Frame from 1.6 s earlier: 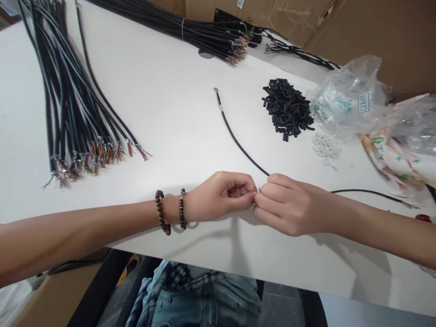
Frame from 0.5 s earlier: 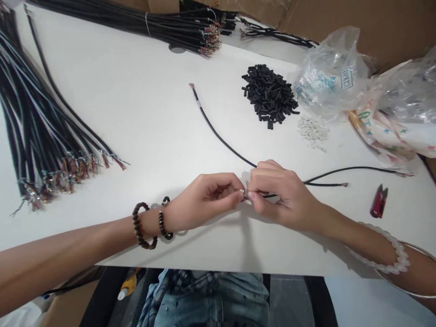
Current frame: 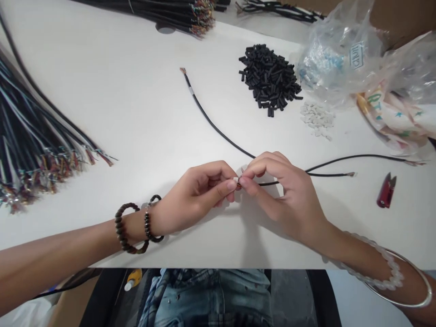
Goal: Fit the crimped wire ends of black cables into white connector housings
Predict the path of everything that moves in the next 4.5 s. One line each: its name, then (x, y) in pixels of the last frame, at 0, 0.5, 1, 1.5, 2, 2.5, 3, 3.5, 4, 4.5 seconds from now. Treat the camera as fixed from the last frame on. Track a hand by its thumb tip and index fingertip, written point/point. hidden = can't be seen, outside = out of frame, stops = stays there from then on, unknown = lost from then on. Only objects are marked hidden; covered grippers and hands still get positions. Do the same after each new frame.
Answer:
black cable with crimped wire ends: (327, 163) (311, 161) (313, 163) (329, 164) (330, 167) (329, 168) (330, 167) stops
white connector housing: (236, 180) (235, 177) (236, 174) (238, 179) (236, 178) (237, 180) (237, 181) (237, 184) (239, 187) (241, 188)
left hand: (241, 184)/(239, 194) (239, 181)/(241, 192) (242, 177)/(239, 192) (238, 184)/(238, 194) (243, 182)/(242, 196) (241, 182)/(237, 198) (241, 182)/(235, 199) (241, 187)/(235, 201) (243, 192)/(234, 204) (241, 192)/(236, 206)
right hand: (241, 178)/(247, 188) (244, 179)/(248, 186) (246, 178)/(246, 181) (236, 186)/(241, 189) (237, 179)/(242, 184) (253, 180)/(247, 192) (245, 184)/(242, 192) (235, 194)/(243, 188) (237, 197)/(242, 193) (236, 199)/(245, 197)

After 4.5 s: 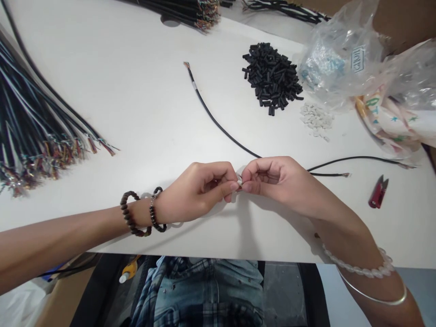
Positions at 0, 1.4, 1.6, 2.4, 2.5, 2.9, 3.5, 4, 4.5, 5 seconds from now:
black cable with crimped wire ends: (326, 163) (312, 167) (316, 167) (330, 164) (331, 164) (349, 162) (359, 162) (352, 164) (346, 162) (348, 161)
white connector housing: (239, 182) (237, 170) (235, 168) (235, 169) (234, 167) (232, 165) (235, 167) (233, 171) (228, 164) (228, 159)
left hand: (239, 186)/(233, 199) (246, 173)/(239, 187) (242, 171)/(237, 186) (243, 172)/(236, 187) (242, 170)/(234, 186) (244, 166)/(230, 179) (243, 167)/(227, 180) (244, 170)/(226, 181) (241, 166)/(215, 178) (238, 160)/(213, 174)
right hand: (233, 191)/(242, 190) (243, 167)/(238, 178) (246, 165)/(239, 172) (247, 163)/(251, 172) (247, 160)/(250, 169) (247, 158)/(247, 166) (238, 165)/(238, 168) (225, 164)/(227, 171) (229, 156)/(227, 162) (232, 154)/(231, 162)

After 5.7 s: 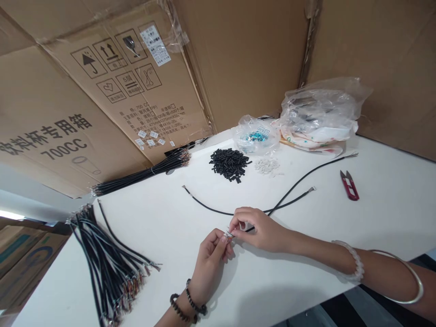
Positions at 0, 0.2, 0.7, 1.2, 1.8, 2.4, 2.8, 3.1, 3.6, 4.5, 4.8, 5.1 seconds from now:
black cable with crimped wire ends: (290, 191) (289, 191) (290, 191) (288, 194) (288, 192) (286, 192) (282, 197) (281, 197) (282, 197) (275, 199) (271, 201) (266, 202)
white connector housing: (227, 233) (227, 234) (229, 236) (228, 235) (228, 236) (233, 241) (234, 242) (233, 241) (234, 241) (230, 243) (227, 247) hidden
left hand: (230, 233)/(229, 247) (228, 234)/(228, 247) (233, 235)/(231, 250) (232, 235)/(231, 250) (231, 235)/(231, 249) (234, 240)/(234, 253) (235, 242)/(235, 257) (234, 240)/(233, 254) (234, 241)/(235, 254) (226, 242)/(233, 250) (218, 251)/(230, 252) (218, 253)/(222, 272)
right hand: (229, 233)/(232, 234) (232, 234)/(231, 238) (225, 231)/(231, 233) (228, 233)/(230, 234) (232, 237)/(233, 242) (236, 237)/(240, 245) (238, 242)/(243, 249) (234, 241)/(241, 247) (235, 242)/(240, 245) (232, 236)/(235, 243) (229, 249)/(234, 253) (224, 258)/(228, 261)

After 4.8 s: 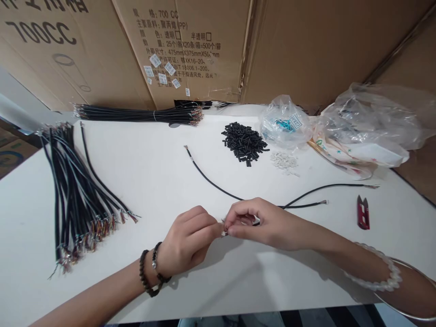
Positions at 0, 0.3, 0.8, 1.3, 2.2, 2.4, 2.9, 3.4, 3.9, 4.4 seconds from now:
black cable with crimped wire ends: (298, 199) (293, 198) (288, 203) (284, 199) hidden hidden hidden (297, 139) hidden hidden
white connector housing: (223, 228) hidden hidden hidden hidden hidden hidden (205, 98) (220, 107) (222, 93)
left hand: (211, 228)/(226, 235) (212, 232)/(209, 252) (209, 253)/(206, 271) (209, 246)/(204, 261) unknown
right hand: (226, 231)/(228, 237) (221, 241)/(222, 245) (222, 255)/(228, 260) (226, 242)/(225, 259) unknown

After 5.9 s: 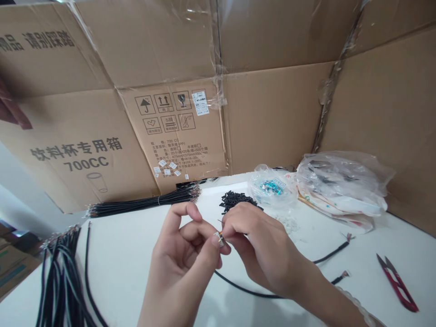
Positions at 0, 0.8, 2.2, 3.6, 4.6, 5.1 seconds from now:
black cable with crimped wire ends: (317, 262) (318, 270) (321, 248) (293, 259) (349, 251) (345, 254)
white connector housing: (219, 239) (219, 241) (220, 235) (234, 250) (229, 244) (225, 231)
left hand: (222, 232)/(199, 224) (218, 230)/(189, 220) (228, 234)/(197, 220) (230, 244)/(219, 240) (227, 246)/(233, 245) (222, 227)/(224, 237)
right hand: (230, 234)/(233, 253) (237, 232)/(230, 246) (238, 237)/(239, 262) (235, 276)/(251, 235) (235, 240)/(233, 253) (231, 230)/(225, 237)

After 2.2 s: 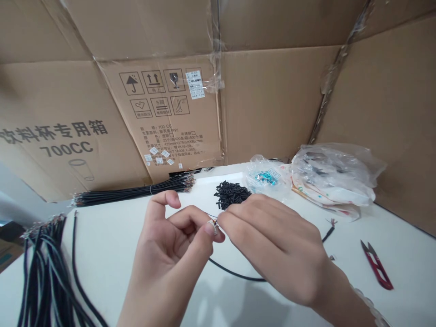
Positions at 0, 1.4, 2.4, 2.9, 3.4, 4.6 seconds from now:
black cable with crimped wire ends: (324, 239) (291, 250) (349, 241) (347, 244) (339, 253) (343, 255)
white connector housing: (213, 225) (227, 241) (222, 235) (219, 221) (216, 222) (225, 224)
left hand: (222, 224)/(188, 209) (224, 234)/(212, 231) (220, 237)/(227, 236) (215, 217)/(217, 228) (220, 208)/(218, 232) (224, 213)/(225, 234)
right hand: (233, 227)/(233, 254) (228, 269)/(246, 225) (229, 230)/(226, 243) (225, 220)/(219, 228) (228, 219)/(227, 240) (229, 220)/(235, 240)

